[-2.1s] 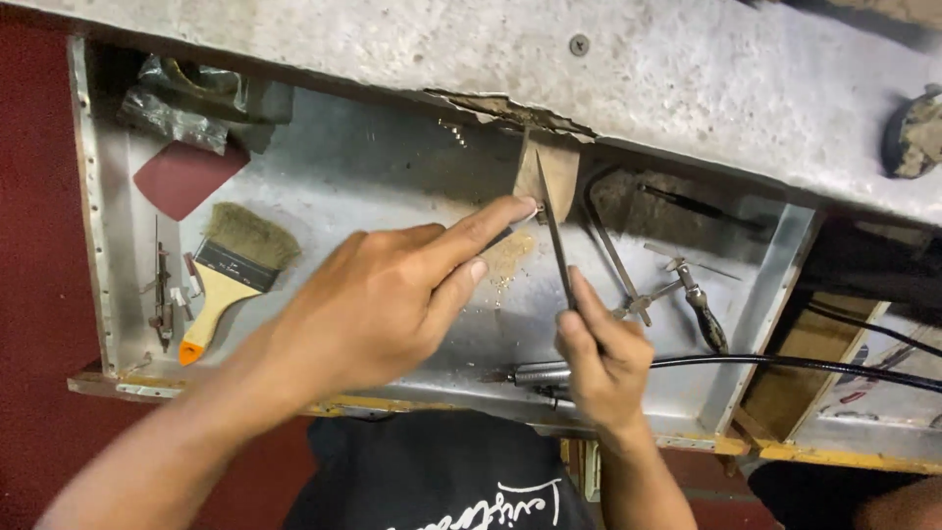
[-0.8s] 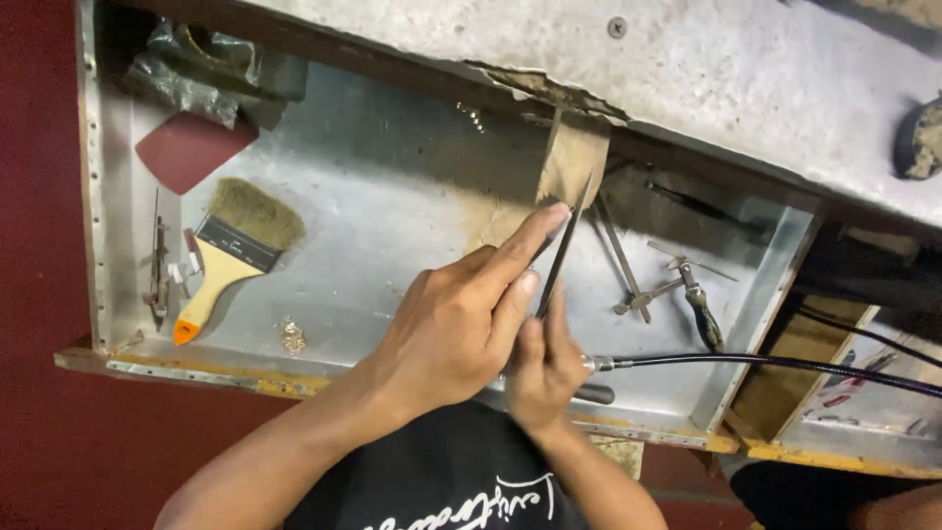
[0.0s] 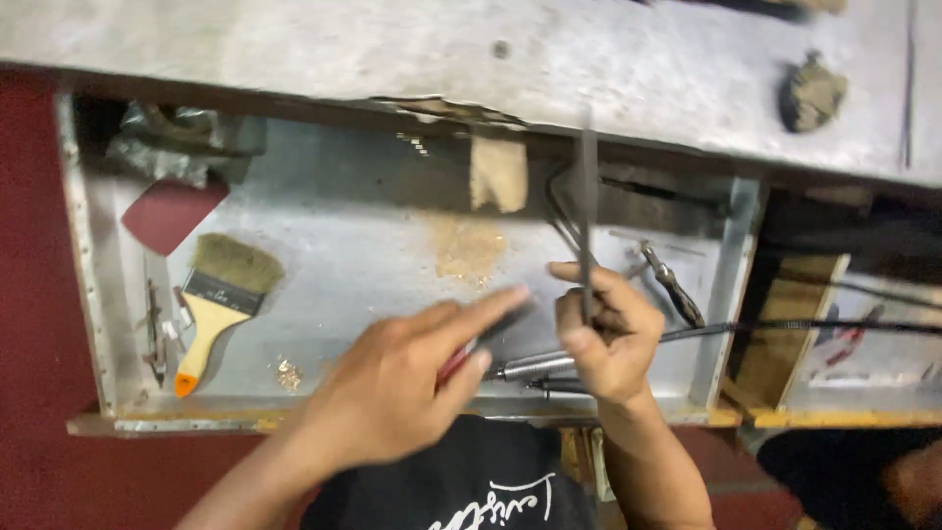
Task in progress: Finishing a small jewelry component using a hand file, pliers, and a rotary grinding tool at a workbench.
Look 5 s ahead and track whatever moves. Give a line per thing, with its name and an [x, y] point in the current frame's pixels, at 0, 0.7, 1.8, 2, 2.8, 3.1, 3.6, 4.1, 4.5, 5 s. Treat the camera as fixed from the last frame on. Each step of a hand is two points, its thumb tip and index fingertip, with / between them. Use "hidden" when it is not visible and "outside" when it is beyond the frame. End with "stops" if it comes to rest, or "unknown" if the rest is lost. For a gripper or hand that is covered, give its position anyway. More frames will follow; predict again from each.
long metal hand file: [587, 221] [608, 326] [563, 258] [575, 266] [580, 256] [551, 260] [559, 264] [544, 238] [535, 230] [551, 263]
red-handled pliers: [468, 350] [498, 419] [475, 229] [490, 337] [496, 356] [434, 235] [438, 234] [447, 238] stops
tiny metal jewelry piece: hidden [563, 371] [496, 209] [550, 296] [546, 313] [503, 209] [511, 208] stops
left hand: [484, 359]/[524, 288] [500, 442]/[552, 362] [435, 254]/[481, 207] [490, 354]/[537, 289] [495, 368]/[538, 304] [427, 249]/[495, 213] [427, 241]/[505, 207] [438, 241]/[504, 200] [432, 242]/[503, 195] [441, 238]/[503, 199]
right hand: [567, 325]/[555, 269] [556, 383]/[557, 350] [574, 330]/[582, 290] [554, 333]/[567, 299] [550, 322]/[556, 309] [572, 329]/[574, 291] [578, 341]/[582, 305] [569, 310]/[565, 288] [574, 301]/[558, 279] [569, 332]/[575, 299]

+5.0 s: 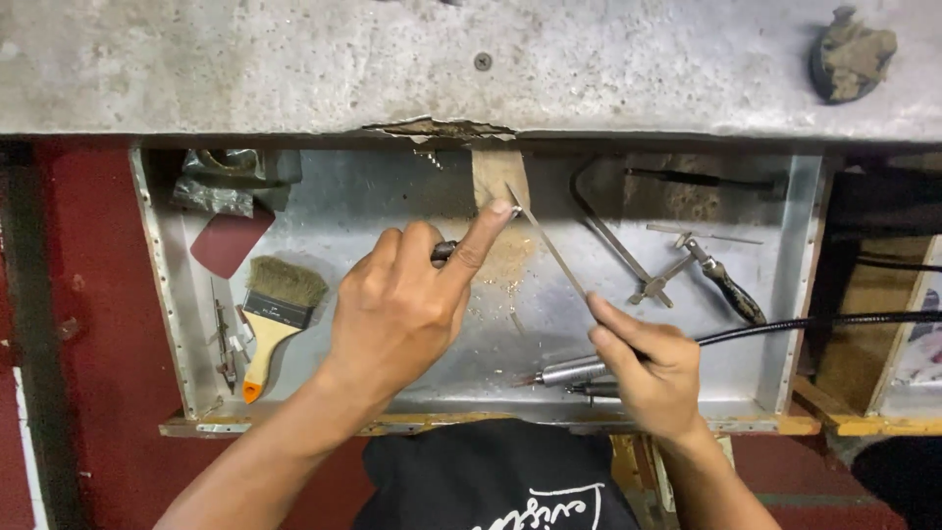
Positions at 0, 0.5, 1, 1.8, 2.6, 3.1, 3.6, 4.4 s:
long metal hand file: [564, 266] [544, 240] [588, 258] [647, 257] [662, 237] stops
red-handled pliers: [445, 252] [442, 251] [363, 351] [363, 348] [297, 326] stops
tiny metal jewelry piece: [517, 211] [448, 272] [400, 316] [392, 321] hidden hidden hidden hidden
left hand: [449, 249]/[501, 207] [422, 245]/[499, 205] [360, 369]/[382, 321] [368, 366]/[360, 336] [373, 331]/[332, 287] [503, 338]/[508, 245] [583, 422]/[600, 362] [439, 320]/[444, 318]
right hand: [595, 335]/[599, 301] [582, 311]/[577, 288] [610, 325]/[613, 307] [665, 303]/[676, 298] [590, 348]/[572, 290] [573, 345]/[553, 289] [650, 239]/[659, 208] [565, 319]/[566, 320]

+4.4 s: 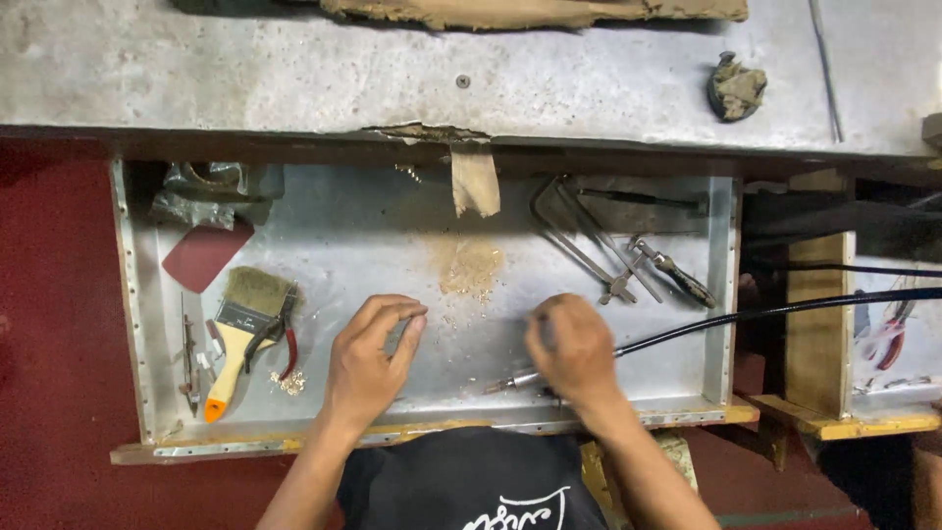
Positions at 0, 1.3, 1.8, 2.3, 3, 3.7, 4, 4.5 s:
silver rotary handpiece with black flexible shaft: [528, 378] [349, 317] [460, 341] [481, 382] [474, 363] [500, 355] [518, 337] [510, 347]
chuck key with black handle: hidden [573, 391] [566, 388] [565, 391] [557, 371] [557, 352] [576, 340] [567, 344]
small pinkish sanding bit: [493, 387] [240, 308] [414, 318] hidden hidden [361, 311] [345, 355] [345, 355]
left hand: [419, 315]/[424, 314] [294, 320]/[356, 304] [436, 334]/[474, 341] [481, 385]/[499, 393] [477, 352]/[493, 368] [367, 321]/[377, 317] [337, 366]/[321, 344] [353, 408]/[366, 414]
right hand: [532, 320]/[533, 320] [586, 403]/[590, 390] [570, 416]/[567, 365] [570, 409]/[567, 370] [561, 402]/[563, 346] [523, 373]/[543, 379] [541, 357]/[555, 362] [532, 362]/[549, 368]

